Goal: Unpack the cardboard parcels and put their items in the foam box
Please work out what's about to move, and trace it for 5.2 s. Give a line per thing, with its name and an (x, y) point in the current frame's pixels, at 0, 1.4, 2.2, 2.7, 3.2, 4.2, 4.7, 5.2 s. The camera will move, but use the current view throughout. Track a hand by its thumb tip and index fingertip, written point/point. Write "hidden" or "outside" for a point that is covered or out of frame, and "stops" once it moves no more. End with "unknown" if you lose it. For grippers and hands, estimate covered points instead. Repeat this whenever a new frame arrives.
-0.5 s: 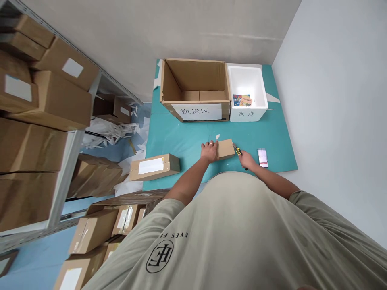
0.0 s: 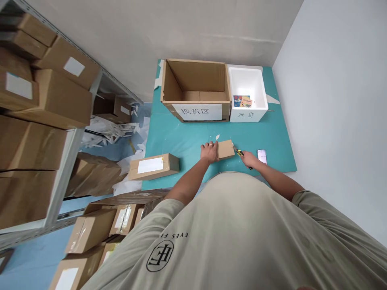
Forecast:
yellow and black utility knife: (242, 155) (249, 158) (246, 164) (245, 162) (247, 170) (247, 170) (247, 170) (244, 163)
left hand: (218, 159)/(217, 142) (219, 159)/(218, 142) (217, 159)/(216, 149) (217, 162)/(216, 154) (218, 162)/(216, 155) (212, 161)/(213, 161) (213, 160)/(214, 162) (212, 156)/(209, 159)
right hand: (240, 156)/(240, 157) (247, 159)/(247, 160) (246, 165)/(246, 164) (245, 167)/(246, 163) (232, 158)/(227, 150) (234, 156)/(229, 154) (235, 157)/(233, 151) (246, 172)/(246, 164)

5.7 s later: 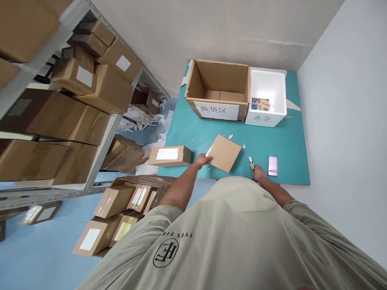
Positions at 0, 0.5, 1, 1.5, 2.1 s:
small cardboard parcel: (224, 153) (221, 153) (219, 152) (215, 146) (218, 146)
left hand: (217, 157)/(213, 156) (230, 172)/(224, 153) (227, 173)/(228, 154) (227, 161)/(229, 149) (212, 149)/(209, 149)

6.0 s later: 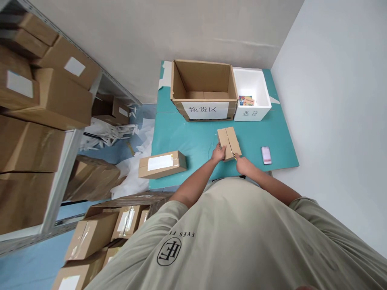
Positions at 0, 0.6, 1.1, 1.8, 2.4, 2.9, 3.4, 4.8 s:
small cardboard parcel: (229, 143) (230, 143) (227, 143) (223, 143) (221, 144) (222, 144) (222, 144) (221, 138)
yellow and black utility knife: (236, 159) (243, 163) (252, 164) (254, 161) (246, 154) (247, 154) (249, 156) (254, 154)
right hand: (238, 165)/(236, 153) (245, 173)/(241, 158) (254, 170)/(251, 158) (251, 157)/(251, 151) (242, 148)/(241, 143) (242, 149)/(240, 144) (243, 150)/(241, 146) (249, 150)/(250, 144)

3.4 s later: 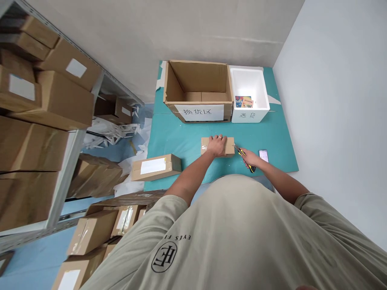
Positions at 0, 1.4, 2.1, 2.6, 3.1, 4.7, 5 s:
yellow and black utility knife: (246, 160) (251, 158) (249, 158) (242, 150) (240, 149) (248, 161) (248, 163)
left hand: (226, 155)/(226, 139) (219, 153)/(212, 137) (216, 153)/(219, 137) (220, 153)/(218, 138) (220, 153)/(218, 138) (216, 147)/(210, 133) (208, 144)/(208, 138)
right hand: (239, 154)/(238, 149) (245, 154)/(247, 147) (244, 156)/(244, 148) (237, 149)/(235, 141) (234, 147)/(233, 140) (247, 164)/(247, 162) (248, 165)/(248, 165)

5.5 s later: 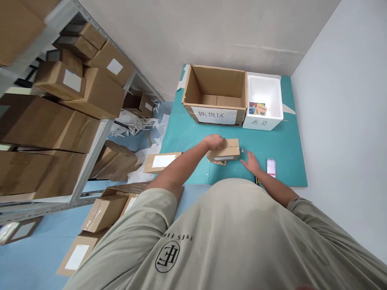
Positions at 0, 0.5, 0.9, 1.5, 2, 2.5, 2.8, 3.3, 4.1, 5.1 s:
small cardboard parcel: (224, 150) (224, 149) (222, 149) (224, 150) (223, 150) (225, 152) (225, 153) (230, 153) (227, 148) (243, 139)
white wrapping sheet: hidden hidden hidden hidden (226, 155) (226, 155) (226, 155) (226, 155) (225, 148) (206, 131)
left hand: (219, 148)/(221, 145) (223, 145)/(225, 141) (222, 145)/(225, 140) (227, 139)/(222, 141) (226, 138)/(222, 139) (221, 158)/(218, 156) (223, 161)/(219, 158) (219, 156)/(214, 157) (236, 159)/(233, 155) (188, 126)/(185, 130)
right hand: (242, 161)/(245, 150) (231, 156)/(235, 138) (230, 156)/(233, 140) (232, 158)/(231, 145) (234, 156)/(233, 156) (237, 161)/(237, 161) (239, 163)/(240, 163) (242, 164)/(245, 164) (240, 158)/(240, 160) (248, 146)/(253, 150)

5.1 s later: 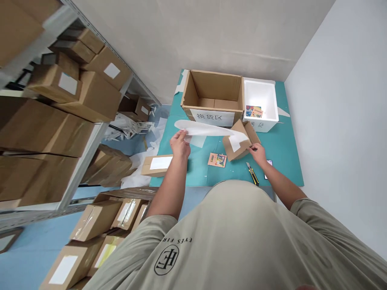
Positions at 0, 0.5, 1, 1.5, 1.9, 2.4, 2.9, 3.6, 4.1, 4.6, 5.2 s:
white wrapping sheet: (206, 131) (211, 154) (226, 164) (222, 164) (218, 165) (213, 157) (227, 161) (207, 138) (182, 130) (149, 119) (149, 119)
orange illustrated booklet: (217, 160) (217, 160) (217, 160) (214, 154) (210, 147) (220, 137) (238, 144) (258, 138) (255, 140) (252, 136) (251, 127)
left hand: (187, 128)/(183, 132) (207, 155)/(199, 155) (214, 163)/(205, 160) unknown
right hand: (246, 147)/(250, 151) (255, 148)/(259, 152) (248, 158)/(252, 160) (251, 160)/(254, 163) (254, 159)/(258, 162) (238, 145)/(239, 144) (233, 147)/(235, 147) (259, 138)/(260, 140) (256, 140)/(258, 142) (252, 137)/(254, 138) (249, 130)/(247, 131)

